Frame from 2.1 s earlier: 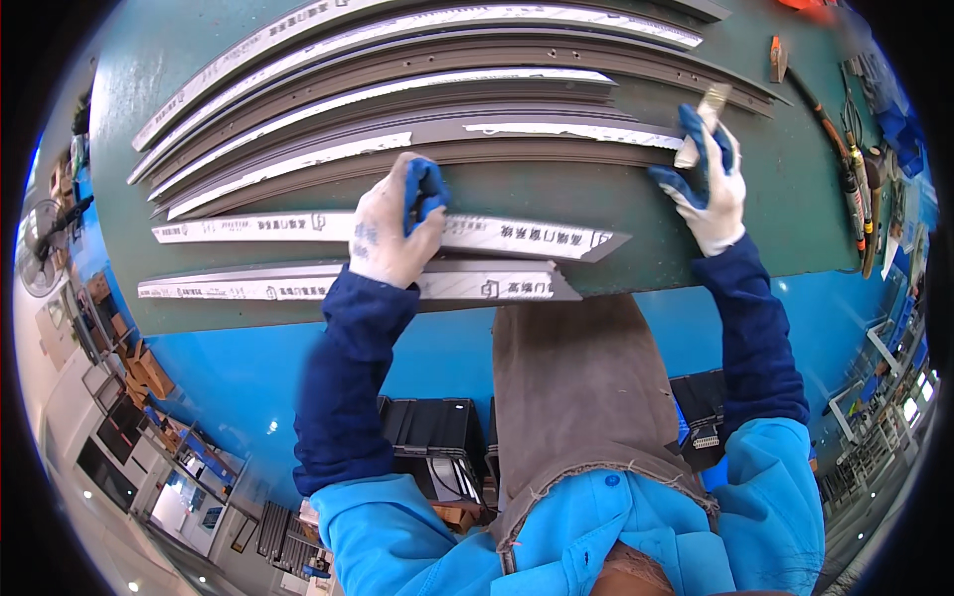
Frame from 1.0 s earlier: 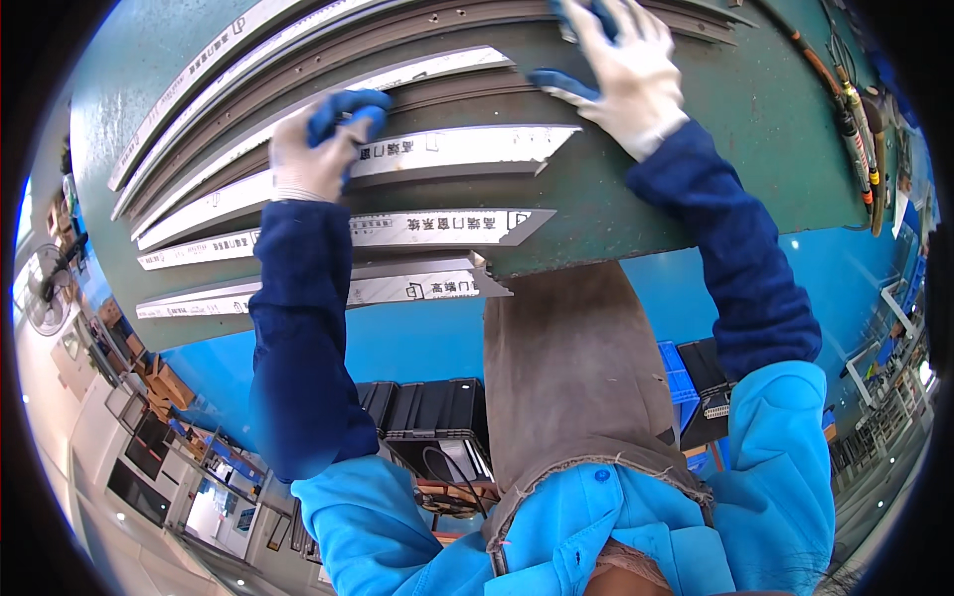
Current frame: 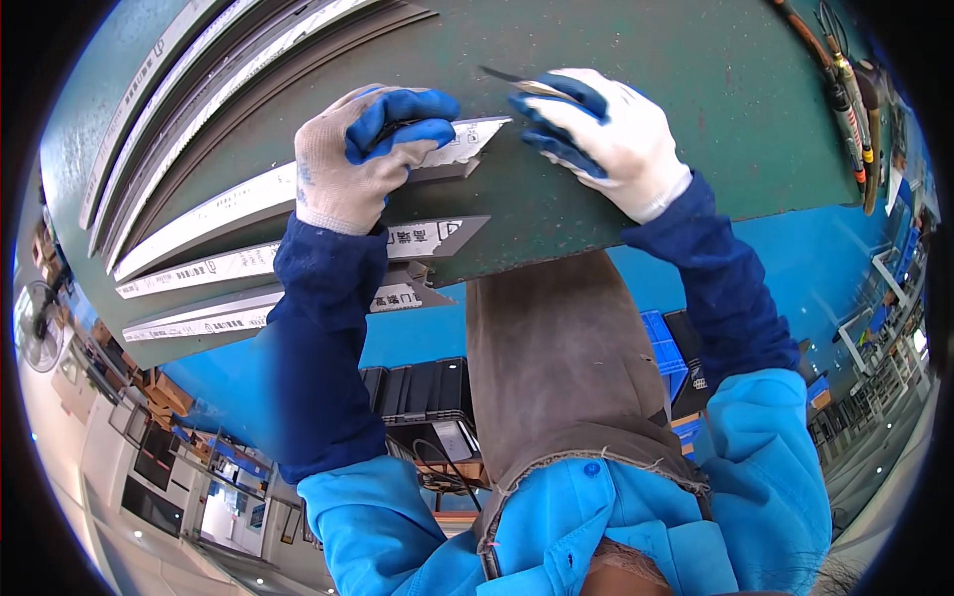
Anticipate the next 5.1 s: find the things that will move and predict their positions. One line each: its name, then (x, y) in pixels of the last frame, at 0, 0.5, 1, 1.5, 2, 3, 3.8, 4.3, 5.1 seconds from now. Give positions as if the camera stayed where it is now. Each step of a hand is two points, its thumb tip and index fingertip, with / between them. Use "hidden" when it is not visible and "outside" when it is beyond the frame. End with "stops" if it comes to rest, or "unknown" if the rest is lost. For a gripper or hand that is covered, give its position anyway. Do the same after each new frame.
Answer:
utility blade with taped handle: (529, 86) (486, 86) (481, 92) (481, 42) (484, 100) (471, 70) (528, 148) (462, 166) (472, 162)
short mitered aluminum profile with white film: (288, 189) (290, 194) (289, 193) (287, 196) (284, 194) (285, 192) (264, 171) (277, 170) (281, 170)
left hand: (417, 137)/(403, 101) (437, 155)/(414, 122) (429, 147)/(414, 120) (425, 145)/(414, 117) (422, 145)/(408, 116) (467, 160)/(443, 126) (441, 114)/(420, 108) (453, 119)/(427, 109) (459, 138)/(429, 126)
right hand: (559, 125)/(531, 89) (539, 108)/(503, 93) (545, 110)/(511, 92) (514, 91)/(504, 75) (512, 115)/(503, 103) (499, 119)/(476, 95) (547, 183)/(548, 124) (497, 193)/(491, 180) (488, 179)/(496, 168)

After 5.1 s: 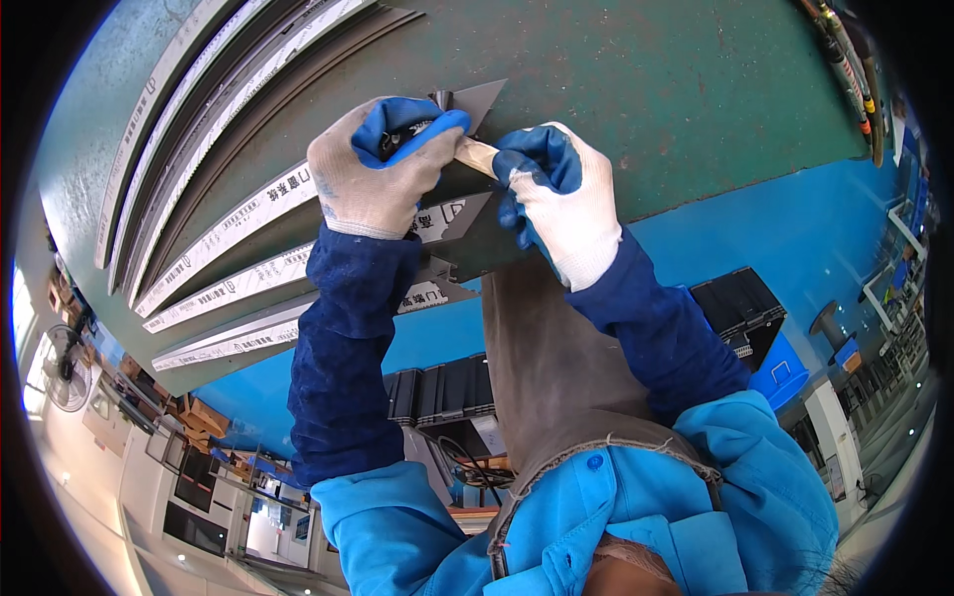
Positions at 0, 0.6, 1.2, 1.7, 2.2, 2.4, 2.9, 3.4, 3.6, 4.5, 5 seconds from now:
utility blade with taped handle: (477, 155) (557, 86) outside outside outside (530, 25) (558, 120) (524, 138) (523, 137) (586, 90) (557, 119)
short mitered aluminum profile with white film: (289, 188) (255, 209) (257, 238) stops
short mitered aluminum profile with white film: (238, 112) (238, 112) (238, 112) (212, 177) (249, 170) (271, 172) (251, 175) (273, 166) stops
left hand: (459, 132)/(429, 125) (433, 145)/(414, 130) (293, 123)/(303, 72) (316, 152)/(304, 116) (308, 141)/(307, 118) (310, 131)/(313, 115) (317, 102)/(346, 69) (422, 87)/(418, 71) (425, 99)/(415, 79) (491, 105)/(451, 89) (476, 89)/(444, 90)
right hand: (495, 169)/(501, 157) (580, 128)/(589, 109) (541, 40)/outside (438, 3)/outside (513, 50)/(455, 6) (570, 83)/(540, 28) (597, 155)/(562, 112) (561, 160)/(529, 132) (553, 149)/(525, 128) (606, 123)/(586, 93) (583, 144)/(571, 132)

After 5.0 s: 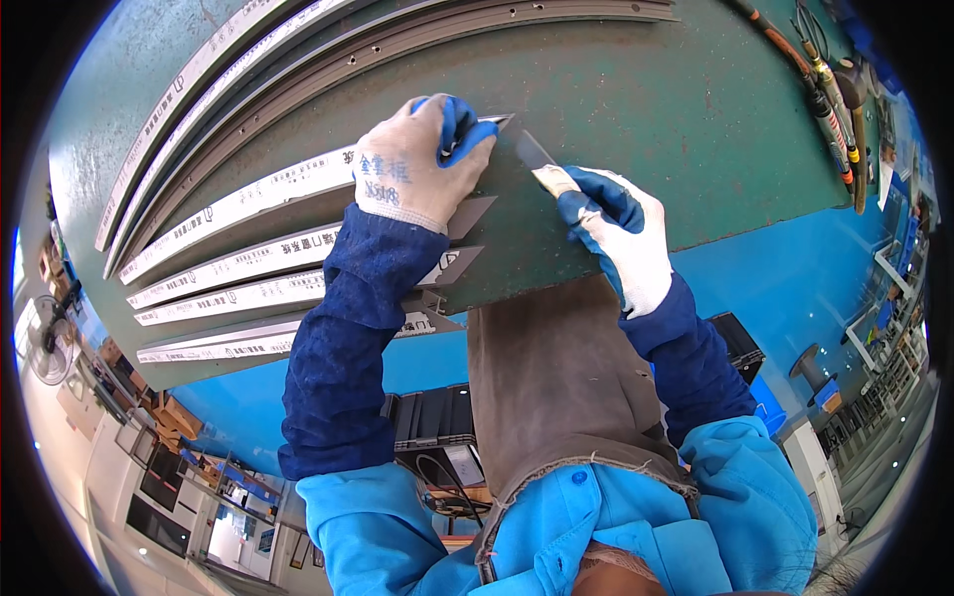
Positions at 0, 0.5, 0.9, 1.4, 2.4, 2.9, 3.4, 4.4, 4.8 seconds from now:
utility blade with taped handle: (550, 174) (497, 189) (477, 174) (475, 172) (501, 143) (687, 47) (641, 3) (729, 66) (710, 82)
short mitered aluminum profile with white film: (294, 183) (288, 186) (291, 186) (294, 181) (292, 184) (306, 205) stops
long mitered aluminum profile with white film: (331, 63) (331, 63) (331, 63) (331, 63) (331, 63) (331, 63) (356, 91) (471, 19) (473, 19)
left hand: (482, 140)/(453, 138) (444, 133)/(434, 126) (461, 137)/(449, 127) (469, 139)/(450, 126) (466, 132)/(445, 128) (419, 94)/(435, 37) (456, 66)/(465, 35) (594, 17)/(605, 8) (602, 19)/(606, 12)
right hand: (570, 199)/(561, 186) (534, 211)/(527, 205) (510, 193)/(515, 192) (493, 181)/(507, 174) (527, 158)/(543, 155) (692, 73)/(705, 38) (665, 27)/outside (744, 93)/(729, 61) (732, 96)/(716, 87)

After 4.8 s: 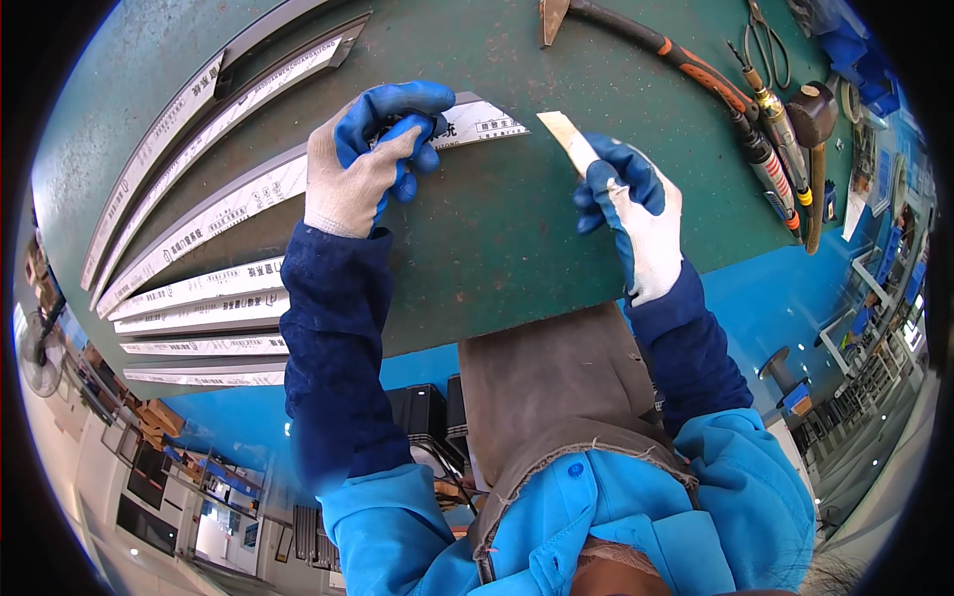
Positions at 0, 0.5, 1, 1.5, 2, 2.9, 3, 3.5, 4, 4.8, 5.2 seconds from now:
utility blade with taped handle: (577, 149) (544, 186) (545, 183) (539, 174) (550, 180) (519, 132) (522, 130) (551, 123) (499, 136) stops
left hand: (416, 122)/(432, 103) (414, 114)/(424, 93) (410, 115)/(428, 100) (415, 123)/(429, 103) (395, 122)/(419, 106) (408, 120)/(430, 107) (407, 118)/(429, 106) (409, 129)/(431, 117) (425, 186)/(422, 175) (442, 182)/(435, 173) (390, 184)/(396, 165)
right hand: (598, 166)/(590, 149) (550, 202)/(550, 189) (550, 201)/(547, 187) (545, 190)/(539, 177) (557, 196)/(555, 185) (543, 152)/(540, 114) (538, 154)/(538, 115) (531, 158)/(541, 139) (486, 172)/(493, 162) (484, 175)/(495, 167) (486, 172)/(494, 154)

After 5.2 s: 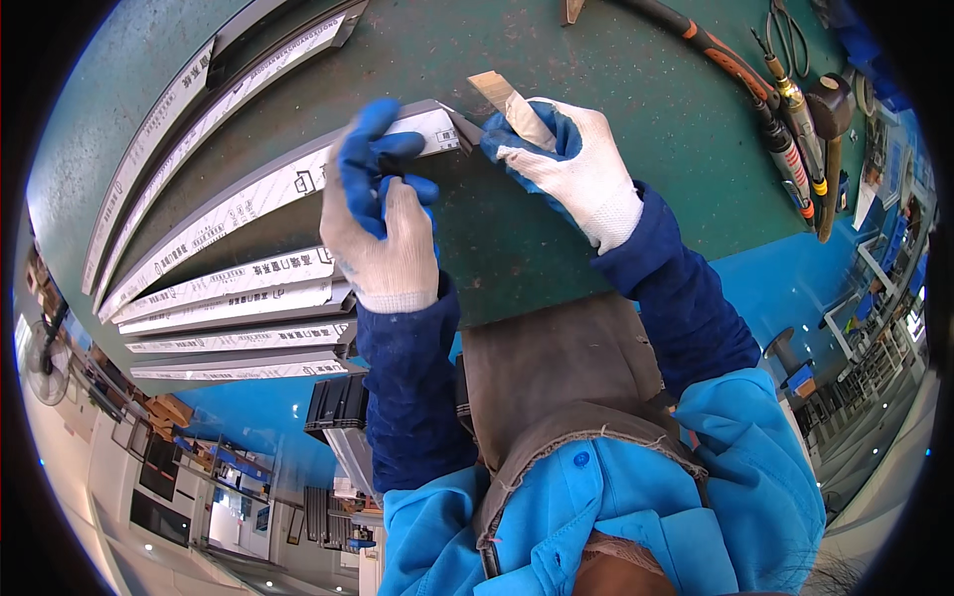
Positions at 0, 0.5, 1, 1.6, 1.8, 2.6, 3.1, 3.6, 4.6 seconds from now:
utility blade with taped handle: (516, 110) (529, 81) (476, 80) (451, 91) (446, 99) (447, 93) (437, 98) (429, 105) (480, 140)
long mitered aluminum profile with white film: (268, 189) (265, 190) (269, 191) (271, 193) (271, 195) (271, 194) (271, 193) (271, 193) (258, 213)
left hand: (401, 172)/(408, 152) (438, 167)/(435, 164) (461, 145)/(437, 143) (459, 131)/(434, 136) (458, 135)/(436, 146) (454, 137)/(431, 147) (453, 128)/(423, 134) (444, 125)/(423, 141) (345, 151)/(343, 139)
right hand: (502, 156)/(510, 136) (533, 129)/(528, 101) (516, 99)/(497, 67) (490, 89)/(484, 65) (485, 93)/(479, 69) (484, 93)/(475, 65) (478, 96)/(464, 68) (468, 95)/(452, 76) (549, 115)/(519, 97)

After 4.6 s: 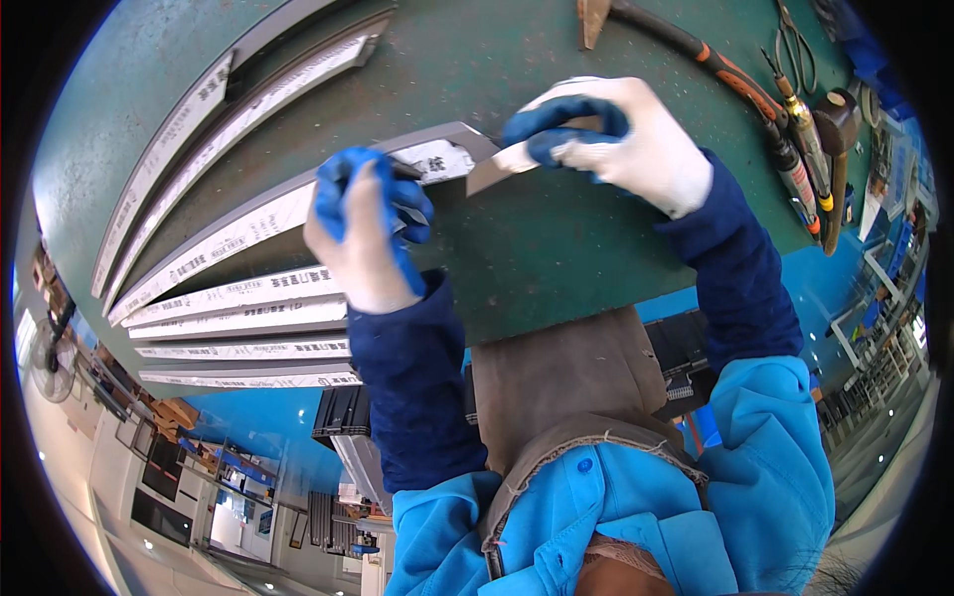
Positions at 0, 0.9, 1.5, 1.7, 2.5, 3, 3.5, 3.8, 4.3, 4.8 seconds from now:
utility blade with taped handle: (502, 165) (344, 20) (428, 10) outside (550, 145) (539, 139) (528, 133) (561, 104) (588, 102) (500, 58)
long mitered aluminum profile with white film: (213, 146) (182, 233) (239, 189) (245, 182) (250, 180) (268, 163) (271, 163) (276, 161) (286, 155) (283, 158)
left hand: (372, 173)/(370, 161) (291, 180)/(293, 157) (326, 149)/(329, 110) (316, 122)/(318, 98) (359, 88)/(368, 75) (422, 100)/(398, 75) (427, 117)/(398, 82) (451, 139)/(417, 96) (493, 125)/(449, 79) (448, 124)/(413, 111)
right hand: (568, 142)/(540, 123) (425, 104)/(359, 41) (520, 81)/(476, 16) (587, 76)/(581, 8) (586, 165)/(576, 138) (577, 153)/(570, 139) (566, 147)/(557, 126) (601, 136)/(593, 108) (622, 127)/(610, 107) (519, 128)/(506, 81)

